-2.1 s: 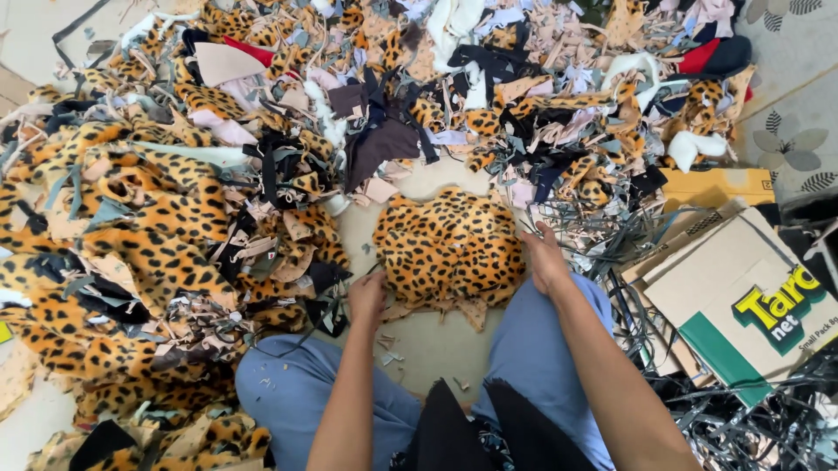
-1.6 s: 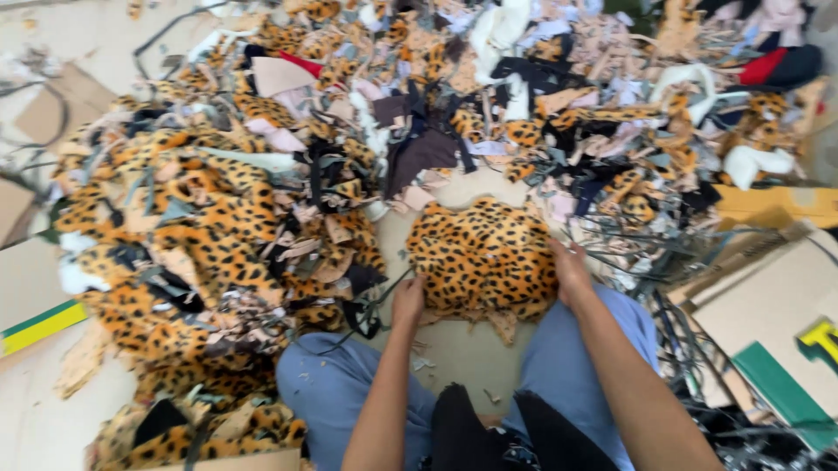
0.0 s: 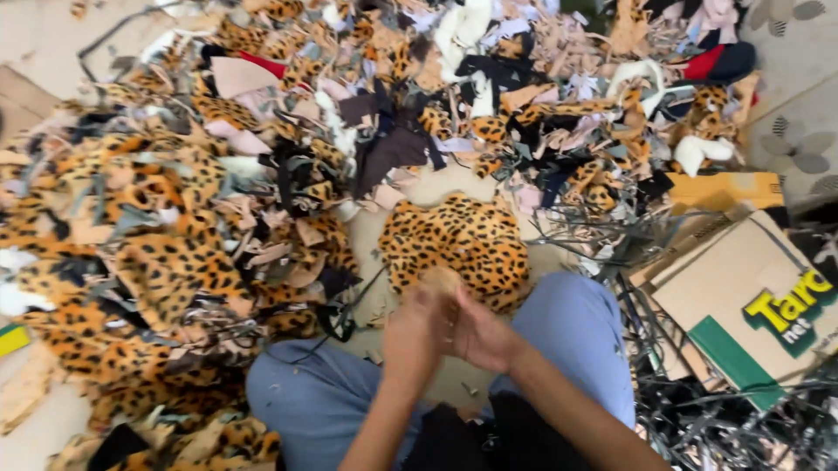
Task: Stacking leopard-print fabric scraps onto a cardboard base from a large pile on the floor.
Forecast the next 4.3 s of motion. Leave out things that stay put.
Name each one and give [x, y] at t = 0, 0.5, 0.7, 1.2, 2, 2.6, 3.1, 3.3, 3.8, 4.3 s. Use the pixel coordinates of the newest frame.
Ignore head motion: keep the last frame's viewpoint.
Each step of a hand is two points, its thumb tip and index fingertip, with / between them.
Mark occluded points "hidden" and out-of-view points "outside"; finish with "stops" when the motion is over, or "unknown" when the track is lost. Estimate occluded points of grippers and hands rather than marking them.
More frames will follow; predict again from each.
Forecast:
small notched leopard-print scrap: [441, 290] [478, 292] [460, 279] [440, 254] [430, 233] [405, 233] [436, 235] [353, 250] [324, 249] [324, 249]
left hand: [440, 307]/[440, 295] [471, 289]/[457, 300] [446, 267]/[439, 259] [412, 237]/[406, 226] [388, 224]/[396, 218] [401, 214]/[407, 202] [397, 225]/[400, 216] [325, 228]/[336, 220] [460, 244]/[452, 220] [475, 229]/[462, 225]
right hand: [453, 284]/[436, 300] [493, 271]/[466, 280] [484, 264]/[477, 261] [469, 246]/[480, 229] [459, 233]/[454, 223] [470, 219]/[479, 197] [466, 224]/[480, 202] [468, 222]/[475, 202] [451, 244]/[457, 214] [486, 237]/[495, 207]

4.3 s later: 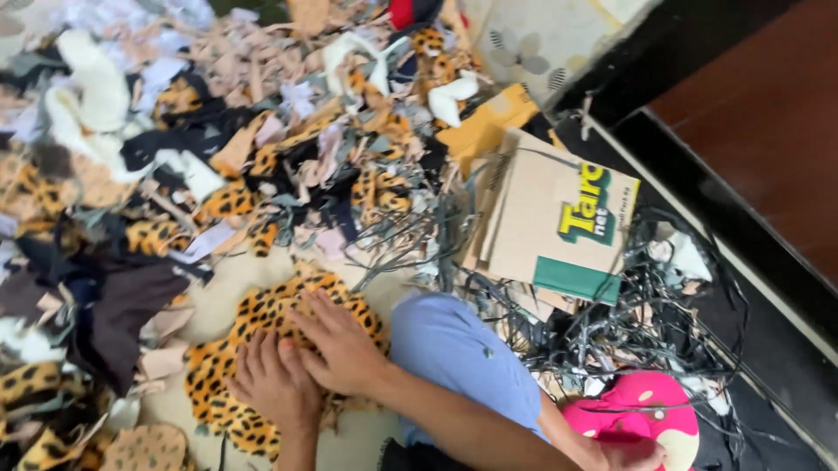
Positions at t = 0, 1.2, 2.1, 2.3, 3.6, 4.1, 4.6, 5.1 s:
Taro net cardboard sheet: [560, 220] [439, 342] [278, 367] [288, 368] [286, 362] [286, 362] [287, 359] [295, 354]
left hand: [285, 338]/[273, 335] [372, 442]/[377, 408] [242, 466]/[234, 454] [264, 448]/[239, 439] [251, 432]/[213, 423] [248, 429]/[195, 431] [290, 367]/[252, 357] [236, 385]/[186, 405]
right hand: [297, 351]/[286, 309] [527, 367]/[501, 326] [352, 351]/[347, 331] [348, 359]/[350, 309] [335, 356]/[339, 306] [281, 383]/[261, 350] [279, 379]/[243, 354] [265, 372]/[244, 338]

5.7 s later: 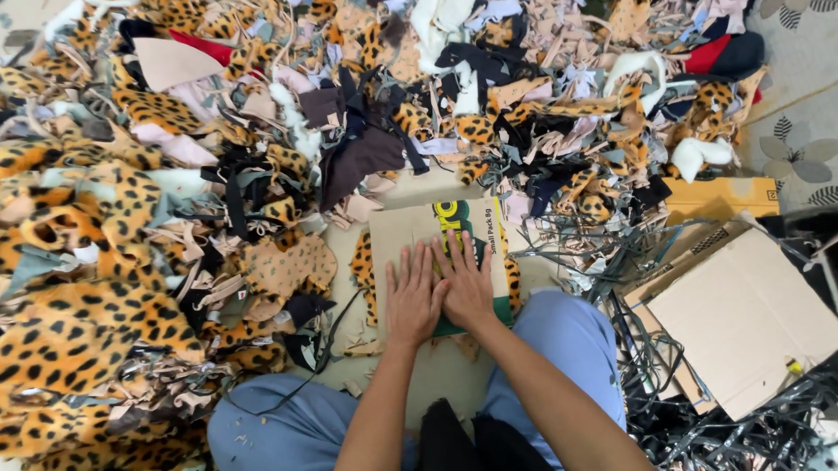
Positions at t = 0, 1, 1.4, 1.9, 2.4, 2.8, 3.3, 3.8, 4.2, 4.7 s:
small notched leopard-print scrap: [291, 264] [291, 264] [291, 264] [294, 286] [291, 256] [429, 257] [425, 241] [427, 233] stops
Taro net cardboard sheet: [439, 268] [439, 268] [439, 268] [439, 268] [443, 270] [445, 268] [452, 264] [457, 267] [450, 263] [450, 263]
left hand: [449, 280]/[430, 247] [446, 275]/[430, 245] [310, 296]/[309, 292] [301, 300]/[300, 310] [318, 279]/[315, 271] [399, 263]/[396, 257] [404, 245]/[390, 247] outside [310, 359]/[307, 351] outside
right hand: [430, 273]/[430, 240] [431, 271]/[431, 238] [426, 270]/[432, 238] [431, 283]/[439, 248] [504, 253]/[507, 237] [489, 242]/[470, 242] [462, 251]/[478, 230] [468, 272]/[483, 241] [396, 299]/[406, 255] outside

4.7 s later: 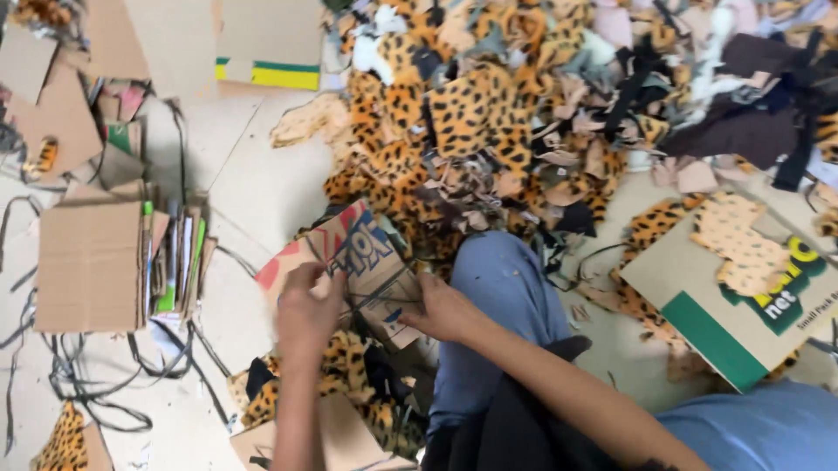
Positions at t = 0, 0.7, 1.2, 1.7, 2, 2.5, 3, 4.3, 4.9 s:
small notched leopard-print scrap: [740, 243] [740, 243] [740, 243] [733, 238] [728, 237] [750, 245] [754, 242] [772, 236] [759, 235]
tied bundle with red and blue printed cardboard: [347, 277] [310, 264] [328, 241] stops
tied bundle with plain cardboard: [327, 429] [307, 392] hidden hidden hidden hidden hidden hidden hidden
black strap: [583, 264] [583, 264] [583, 264] [583, 264] [583, 264] [583, 264] [594, 273] [605, 283] [605, 283]
left hand: [344, 276]/[327, 270] [341, 361]/[286, 349] [434, 299]/[429, 296] [701, 228]/[690, 226] [712, 224]/[683, 221] [708, 223]/[674, 212] [670, 246]/[655, 248] [719, 205]/[711, 190] [607, 191]/[619, 152]
right hand: [397, 324]/[415, 282] [371, 320]/[385, 282] [429, 296]/[431, 283] [796, 284]/[798, 298] [766, 265]/[767, 281] [805, 273]/[806, 265] [812, 271]/[810, 269] [824, 259]/outside [726, 261]/[765, 238]

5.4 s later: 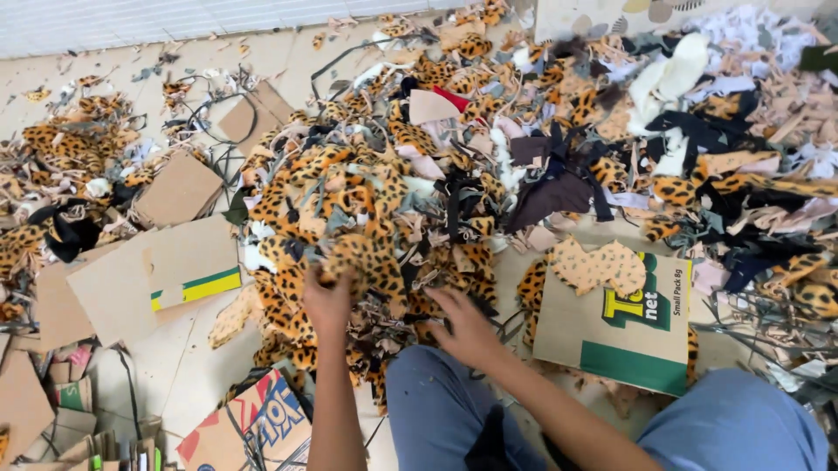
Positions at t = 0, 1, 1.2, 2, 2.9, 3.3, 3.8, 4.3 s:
squarish leopard-print scrap: [356, 262] [547, 344] [599, 356] [593, 333] [636, 279] [648, 278] [643, 283] [643, 283]
black strap: [518, 348] [518, 348] [518, 348] [518, 348] [518, 348] [518, 348] [504, 341] [500, 339]
left hand: [357, 270]/[326, 266] [595, 388]/[594, 369] [577, 374]/[572, 369] [599, 333]/[607, 319] [628, 290]/[621, 283] [608, 305]/[599, 291] [545, 333]/[531, 325] [538, 347]/[520, 333]
right hand: [430, 323]/[424, 289] [564, 343]/[553, 346] [607, 360]/[606, 341] [609, 329]/[656, 284] [682, 273]/[701, 277] [619, 296]/[640, 269] [585, 333]/[598, 300] [592, 321]/[617, 285]

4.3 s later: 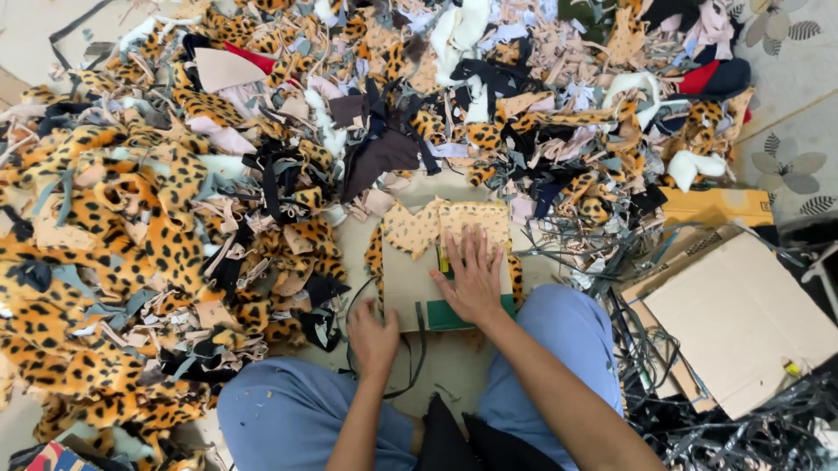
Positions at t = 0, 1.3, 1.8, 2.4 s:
black strap: [351, 314] [342, 330] stops
left hand: [391, 311]/[373, 302] [439, 283]/[418, 255] [434, 279]/[414, 254] [168, 257]/[142, 259]
right hand: [431, 273]/[446, 233] [422, 273]/[431, 237] [425, 277]/[423, 240] [233, 281]/[219, 269]

